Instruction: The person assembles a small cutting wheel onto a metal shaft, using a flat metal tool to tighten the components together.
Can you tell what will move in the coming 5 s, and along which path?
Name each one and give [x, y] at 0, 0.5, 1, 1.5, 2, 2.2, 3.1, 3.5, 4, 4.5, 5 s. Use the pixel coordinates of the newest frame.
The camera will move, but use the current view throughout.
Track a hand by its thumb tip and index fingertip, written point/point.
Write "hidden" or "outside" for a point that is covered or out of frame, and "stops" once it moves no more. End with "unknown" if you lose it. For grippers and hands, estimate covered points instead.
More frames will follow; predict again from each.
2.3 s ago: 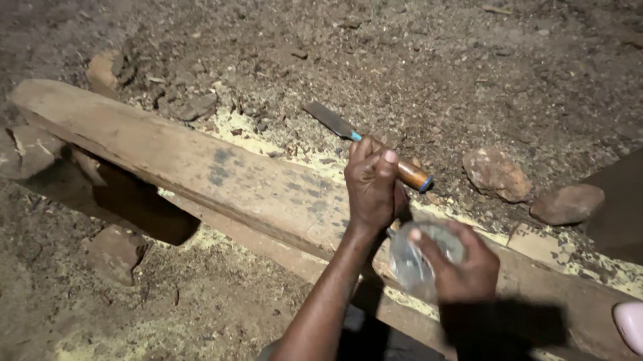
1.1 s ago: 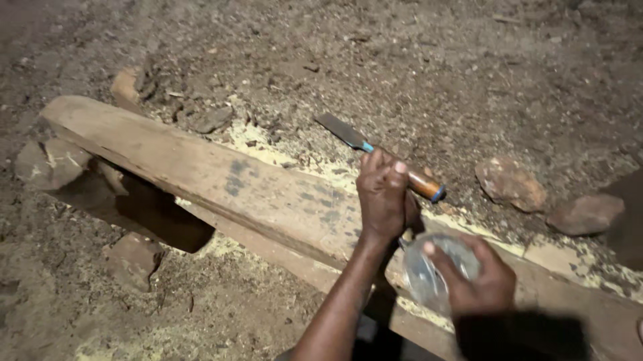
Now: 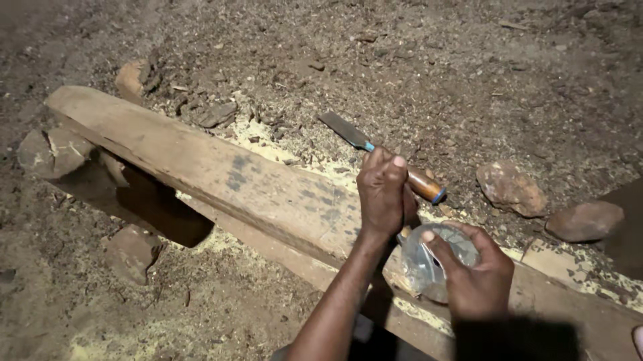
round gray abrasive disc: [441, 262] [441, 262] [441, 279] [437, 261] [435, 257] [436, 266] [437, 268] [431, 255] [436, 267] [435, 275] [433, 255]
right hand: [434, 245]/[445, 237] [432, 243]/[447, 233] [428, 239]/[442, 229] [427, 239]/[444, 236] [426, 243]/[440, 234] [425, 240]/[439, 232] [423, 245]/[436, 236] [421, 241]/[436, 230] [425, 241]/[437, 230] stops

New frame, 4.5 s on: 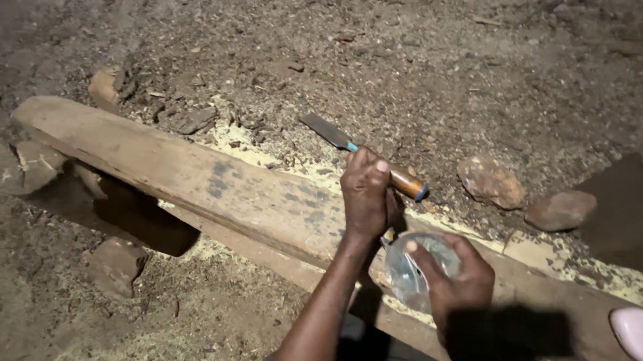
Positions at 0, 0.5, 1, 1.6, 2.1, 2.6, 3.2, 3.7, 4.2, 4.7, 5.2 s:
round gray abrasive disc: [423, 272] [420, 251] [422, 256] [419, 253] [419, 274] [423, 262] [422, 265] [420, 249] [424, 270] [425, 270] [470, 259]
right hand: [411, 238]/[427, 230] [414, 241]/[427, 234] [414, 237]/[436, 227] [410, 236]/[425, 229] [406, 242]/[419, 229] [411, 239]/[429, 228] [410, 239]/[426, 231] [413, 239]/[428, 229] [409, 242]/[424, 231] [414, 244]/[435, 233] [462, 238]/[472, 225]

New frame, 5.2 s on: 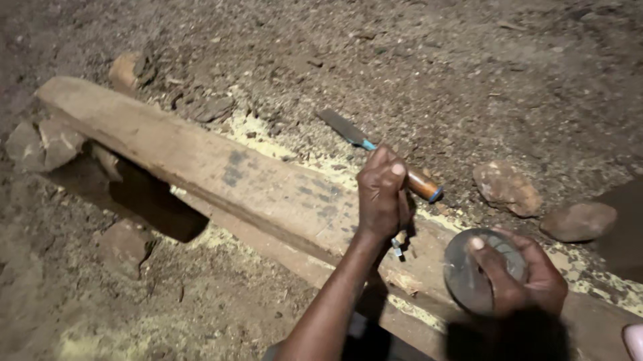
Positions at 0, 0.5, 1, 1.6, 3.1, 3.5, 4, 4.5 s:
round gray abrasive disc: [484, 271] [470, 276] [436, 247] [455, 244] [422, 276] [427, 259] [429, 269] [427, 282]
narrow chisel with dark wooden handle: [402, 215] [396, 218] [376, 205] [387, 206] [396, 211] [403, 206] [402, 210] [402, 218]
left hand: [399, 167]/[397, 185] [402, 172]/[397, 186] [361, 155]/[370, 176] [377, 159]/[378, 178] [401, 160]/[400, 178] [407, 164]/[402, 182] [401, 160]/[399, 183] [400, 165]/[399, 185]
right hand: [478, 249]/[488, 237] [452, 256]/[458, 242] [423, 246]/[439, 218] [443, 228]/[466, 211] [413, 251]/[425, 237] [416, 244]/[430, 233] stops

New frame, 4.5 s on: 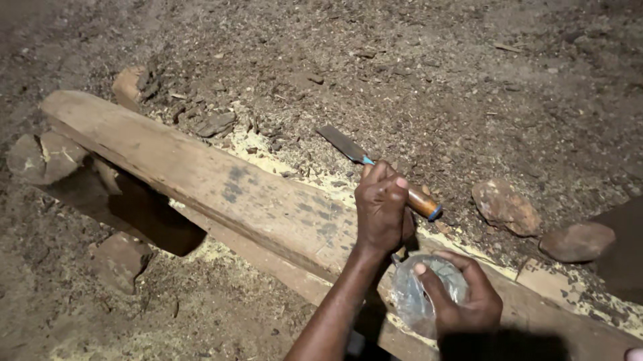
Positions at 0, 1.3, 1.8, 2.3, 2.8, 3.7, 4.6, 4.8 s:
round gray abrasive disc: [430, 294] [426, 272] [426, 267] [426, 282] [426, 281] [423, 286] [422, 286] [422, 264]
narrow chisel with dark wooden handle: [404, 230] [398, 217] [399, 216] [399, 222] [400, 220] [398, 222] [400, 222] [397, 213]

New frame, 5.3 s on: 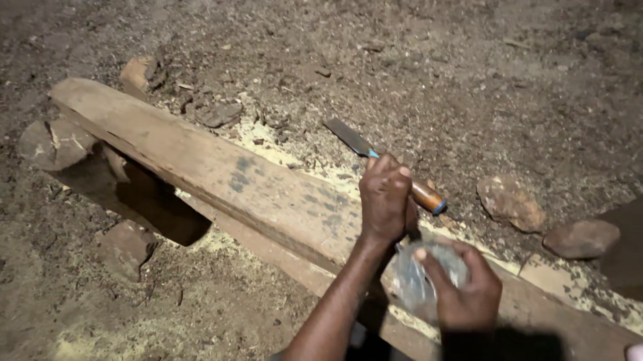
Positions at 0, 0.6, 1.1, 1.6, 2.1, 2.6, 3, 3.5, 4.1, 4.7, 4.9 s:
round gray abrasive disc: [430, 279] [436, 279] [433, 280] [468, 281] [460, 283] [429, 291] [446, 279] [426, 284] [426, 280] [423, 297] [429, 274]
narrow chisel with dark wooden handle: [407, 219] [407, 218] [399, 215] [398, 226] [399, 226] [385, 223] [399, 227] [400, 220] [406, 223] [409, 225] [408, 219]
left hand: [405, 169]/[399, 191] [401, 167]/[394, 190] [386, 165]/[387, 188] [403, 180]/[404, 196] [399, 179]/[399, 195] [381, 180]/[387, 195] [414, 179]/[413, 187] [409, 174]/[408, 193] [408, 176]/[415, 192] [409, 173]/[410, 187] [410, 178]/[416, 189]
right hand: [418, 253]/[436, 242] [424, 252]/[438, 243] [423, 257]/[437, 244] [457, 259]/[464, 246] [449, 262]/[455, 250] [416, 268]/[427, 252] [437, 253]/[448, 243] [415, 262]/[423, 249] [418, 257]/[430, 246] [415, 263]/[425, 252] [432, 252]/[437, 244]

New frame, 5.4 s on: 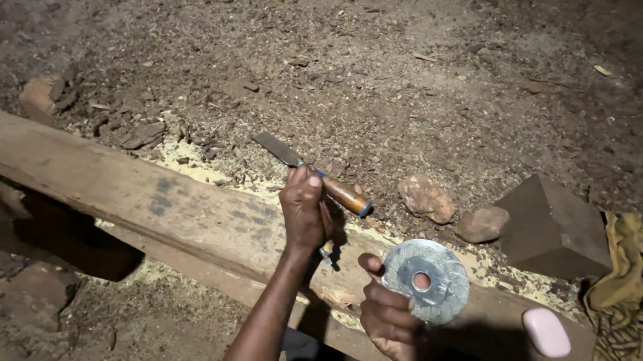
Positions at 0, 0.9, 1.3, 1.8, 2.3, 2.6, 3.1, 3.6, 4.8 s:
round gray abrasive disc: [424, 282] [394, 285] [375, 282] [379, 284] [376, 291] [376, 290] [374, 280] stops
narrow chisel with dark wooden handle: [325, 225] [335, 228] [342, 229] [347, 234] [347, 233] [345, 232] stops
left hand: [316, 178]/[323, 192] [326, 183]/[328, 203] [339, 184]/[345, 195] [341, 186]/[344, 205] [344, 182]/[348, 192] [340, 185]/[340, 200] [338, 188]/[344, 197] [339, 188]/[340, 200] [335, 186]/[335, 206]
right hand: [395, 250]/[377, 252] [393, 261]/[386, 245] [364, 264]/[372, 248] stops

